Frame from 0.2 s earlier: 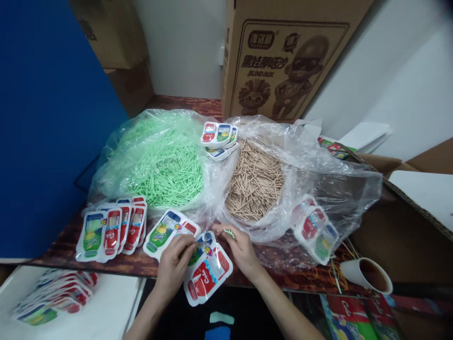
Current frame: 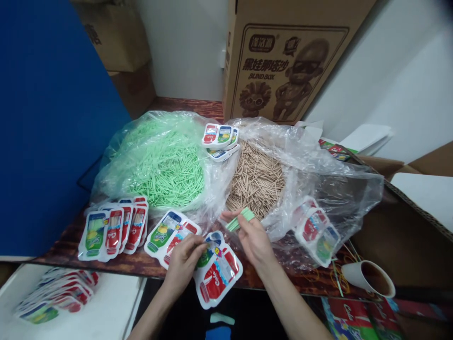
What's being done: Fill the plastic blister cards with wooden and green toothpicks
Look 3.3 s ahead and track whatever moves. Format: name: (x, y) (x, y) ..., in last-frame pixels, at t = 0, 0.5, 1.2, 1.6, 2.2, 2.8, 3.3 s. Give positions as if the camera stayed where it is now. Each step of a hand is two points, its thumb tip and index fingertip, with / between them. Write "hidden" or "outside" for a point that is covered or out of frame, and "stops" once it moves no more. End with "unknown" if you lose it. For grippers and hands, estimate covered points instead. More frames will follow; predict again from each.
red and green soda-print pouch: (216, 270) (224, 267) (227, 252) (230, 255) (221, 252) (216, 250) (209, 250)
left hand: (206, 244)/(208, 249) (213, 241)/(213, 241) (213, 237)/(211, 234) (218, 248)/(215, 243) (221, 247)/(222, 246) (219, 248)/(215, 252) (212, 249)/(209, 252)
right hand: (237, 215)/(232, 217) (223, 222)/(220, 221) (225, 240)/(217, 233) (227, 238)/(220, 242) (226, 239)/(235, 250) (245, 214)/(244, 220) (249, 201)/(249, 199)

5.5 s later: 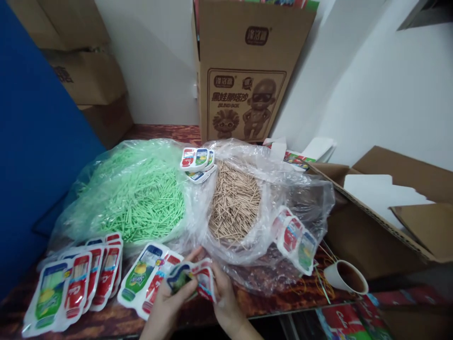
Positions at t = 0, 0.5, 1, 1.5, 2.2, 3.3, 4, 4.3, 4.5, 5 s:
red and green soda-print pouch: (193, 280) (159, 268) (161, 269) (165, 269) (168, 271) (168, 274) (193, 278) (209, 281) (207, 287) (205, 292)
bunch of wooden toothpicks: hidden (215, 277) (216, 275) (217, 274) (217, 275) (222, 268) (227, 248) (229, 238) (221, 246) (219, 255)
left hand: (195, 277)/(193, 255) (167, 267)/(161, 254) (168, 268)/(164, 258) (168, 267)/(167, 258) (170, 268)/(169, 257) (173, 271)/(170, 262) (195, 282)/(193, 281) (208, 282)/(209, 282) (209, 285)/(209, 283) (207, 289)/(208, 283)

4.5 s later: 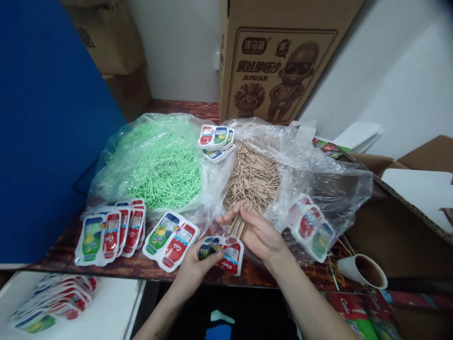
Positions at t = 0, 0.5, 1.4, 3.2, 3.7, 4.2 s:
red and green soda-print pouch: (222, 254) (219, 258) (192, 254) hidden hidden hidden
stack of filled soda-print pouches: (111, 233) (111, 233) (111, 233) (95, 247) (221, 247) (221, 253)
left hand: (224, 253)/(223, 251) (222, 255)/(222, 251) (183, 248)/(183, 247) (89, 266)/(59, 224) (213, 268)/(204, 233) (210, 273)/(199, 236)
right hand: (239, 207)/(235, 213) (237, 216)/(234, 224) (222, 244)/(213, 241) (122, 257)/(117, 239) (237, 266)/(232, 240) (230, 270)/(232, 237)

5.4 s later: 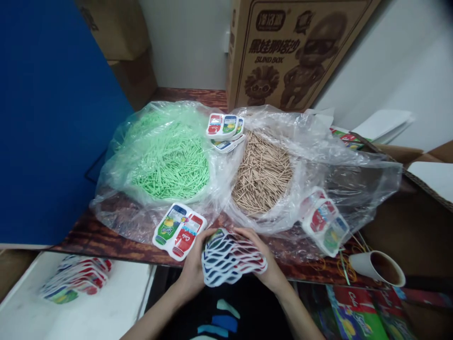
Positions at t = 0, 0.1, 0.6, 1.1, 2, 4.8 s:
stack of filled soda-print pouches: (232, 257) (229, 250) (228, 247) (231, 256) (45, 330) (55, 290)
left hand: (221, 261)/(214, 232) (220, 259)/(215, 231) (223, 259)/(217, 231) (225, 261)/(219, 237) (54, 339)/(51, 333) unknown
right hand: (237, 260)/(236, 232) (235, 261)/(233, 236) (234, 253)/(235, 231) (236, 256)/(236, 237) (197, 262)/(196, 243) (200, 249)/(195, 250)

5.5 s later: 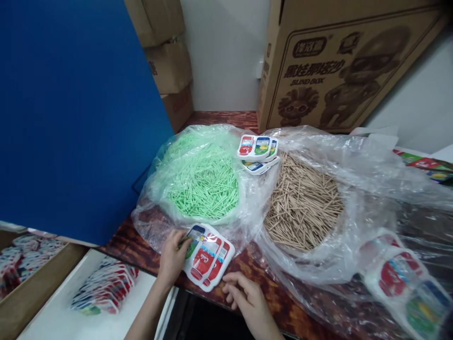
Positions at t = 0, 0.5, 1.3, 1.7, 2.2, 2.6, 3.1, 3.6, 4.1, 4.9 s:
red and green soda-print pouch: (202, 255) (211, 268) (197, 272) (200, 272) (200, 267) (194, 267) (227, 246) (238, 167) (214, 190) (232, 263)
bunch of green toothpicks: hidden hidden hidden hidden (222, 193) (225, 193) (243, 256) (252, 265) (254, 268) (268, 254)
left hand: (190, 239)/(190, 241) (194, 251)/(198, 251) (186, 257)/(188, 259) (187, 255)/(190, 258) (191, 254)/(192, 255) (189, 251)/(190, 252) (228, 219)/(230, 222) (237, 171)/(232, 174) (221, 195)/(218, 195) (237, 255)/(235, 256)
right hand: (228, 285)/(222, 284) (244, 265)/(241, 246) (204, 195)/(206, 195) (206, 194)/(205, 193) (216, 185)/(216, 187) (218, 190)/(221, 192) (226, 236)/(229, 243) (245, 267)/(242, 271) (253, 265)/(247, 271) (264, 245)/(259, 248)

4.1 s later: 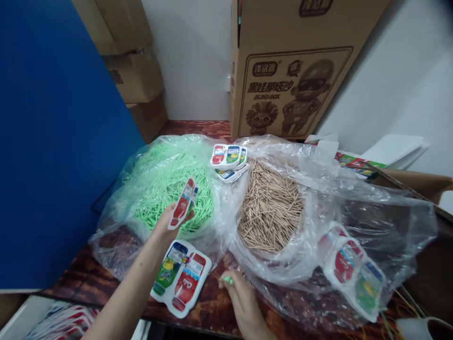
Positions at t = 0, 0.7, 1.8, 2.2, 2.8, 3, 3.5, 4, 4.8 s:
red and green soda-print pouch: (183, 203) (203, 280) (174, 289) (172, 283) (169, 274) (178, 284) (207, 315) (224, 314) (225, 329)
bunch of green toothpicks: (227, 280) (238, 263) (231, 285) (232, 286) (231, 285) (232, 287) (240, 263) (234, 257) (235, 262)
left hand: (190, 208)/(188, 208) (207, 271)/(207, 272) (186, 282)/(181, 272) unknown
right hand: (226, 277)/(222, 285) (234, 255)/(231, 258) (227, 285)/(218, 287) (227, 285)/(219, 287) (227, 284)/(219, 286) (227, 284)/(219, 286) (237, 259)/(234, 261) (233, 249)/(230, 254) (232, 253)/(230, 259)

